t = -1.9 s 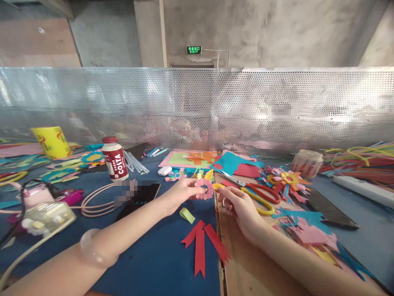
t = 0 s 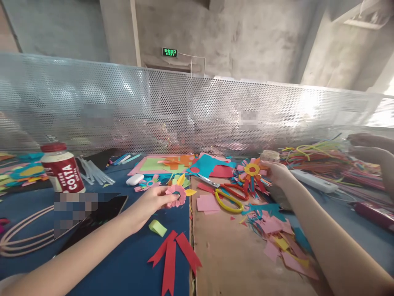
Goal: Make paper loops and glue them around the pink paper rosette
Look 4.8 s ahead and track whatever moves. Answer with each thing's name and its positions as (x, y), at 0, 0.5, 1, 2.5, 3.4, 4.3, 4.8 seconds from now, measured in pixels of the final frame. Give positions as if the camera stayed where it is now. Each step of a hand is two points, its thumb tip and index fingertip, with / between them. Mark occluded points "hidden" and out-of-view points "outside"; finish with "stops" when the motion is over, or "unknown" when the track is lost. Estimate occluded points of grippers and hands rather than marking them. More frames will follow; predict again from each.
pink paper rosette: (176, 196) (176, 196) (176, 196) (183, 203) (180, 201) (179, 197) (177, 196)
left hand: (179, 196)/(174, 202) (182, 196)/(180, 201) (180, 197)/(181, 199) (183, 201)/(187, 204) (183, 200)/(189, 195) (181, 195)/(186, 194) (180, 194)/(185, 193)
right hand: (260, 161)/(258, 162) (258, 158)/(255, 157) (262, 155)/(257, 160) (187, 200)/(190, 205) (187, 199)/(187, 204) (196, 188)/(194, 195) (198, 186)/(196, 193)

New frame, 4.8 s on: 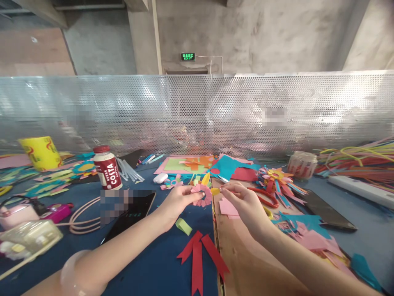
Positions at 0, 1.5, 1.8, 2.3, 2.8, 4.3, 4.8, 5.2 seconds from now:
pink paper rosette: (201, 196) (201, 195) (200, 194) (202, 197) (202, 198) (204, 204) (202, 201) (204, 200)
left hand: (204, 195)/(209, 194) (204, 195)/(209, 197) (202, 194)/(205, 198) (204, 197)/(208, 198) (204, 197)/(208, 199) (207, 204)/(211, 203) (205, 199)/(207, 200) (205, 198)/(207, 199)
right hand: (222, 188)/(220, 195) (226, 192)/(222, 196) (222, 191)/(220, 190) (217, 192)/(217, 203) (218, 191)/(216, 202) (214, 196)/(210, 205) (219, 193)/(219, 205) (219, 194)/(221, 205)

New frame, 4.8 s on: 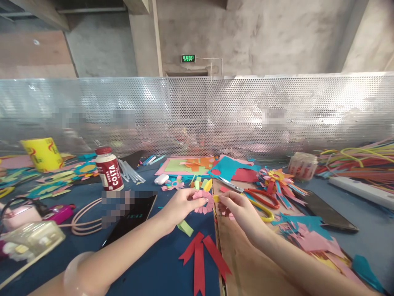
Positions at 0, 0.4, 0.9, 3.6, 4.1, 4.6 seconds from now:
pink paper rosette: (204, 201) (205, 201) (206, 202) (196, 209) stops
yellow paper loop petal: (216, 198) (217, 197) (219, 197) (217, 210) (220, 208) (220, 208)
yellow hot glue gun: hidden hidden hidden (81, 172) (34, 65) (249, 136)
left hand: (207, 200)/(209, 201) (207, 199)/(208, 200) (207, 200)/(207, 203) (84, 170)/(80, 168) (47, 72)/(14, 85) (252, 141)/(230, 130)
right hand: (220, 194)/(220, 206) (221, 195)/(222, 206) (223, 193)/(225, 205) (223, 205)/(223, 211) (227, 194)/(225, 194) (241, 155)/(226, 143)

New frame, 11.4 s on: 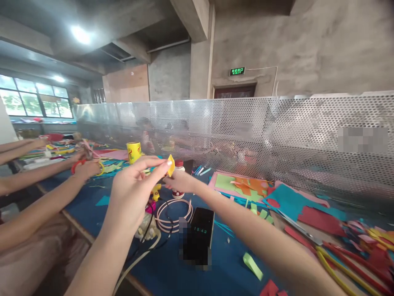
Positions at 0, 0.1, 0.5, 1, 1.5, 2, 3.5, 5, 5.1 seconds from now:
pink paper rosette: hidden (263, 246) (263, 246) (268, 244) (262, 238) (278, 239) (282, 234) stops
yellow paper loop petal: (171, 165) (188, 169) (269, 186) (317, 235) (304, 235) (301, 234) (302, 232) (304, 236) (305, 236)
right hand: (163, 178)/(164, 182) (184, 170)/(184, 177) (277, 191)/(269, 192) (328, 235)/(327, 243) (315, 237)/(317, 251) (310, 235)/(315, 250) (317, 238)/(310, 244) (318, 241)/(307, 244) (318, 241)/(307, 245)

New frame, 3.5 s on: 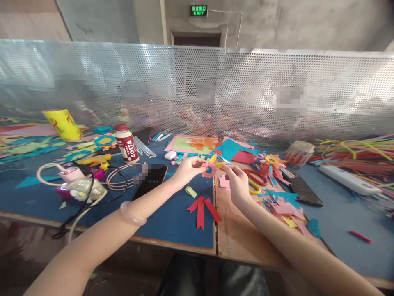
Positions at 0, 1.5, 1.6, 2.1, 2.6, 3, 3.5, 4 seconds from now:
right hand: (226, 165)/(223, 171) (225, 167)/(221, 171) (225, 167)/(221, 171) (224, 167)/(222, 171) (224, 168)/(221, 171) (224, 168)/(220, 170) (223, 168)/(221, 171) (218, 170)/(218, 173)

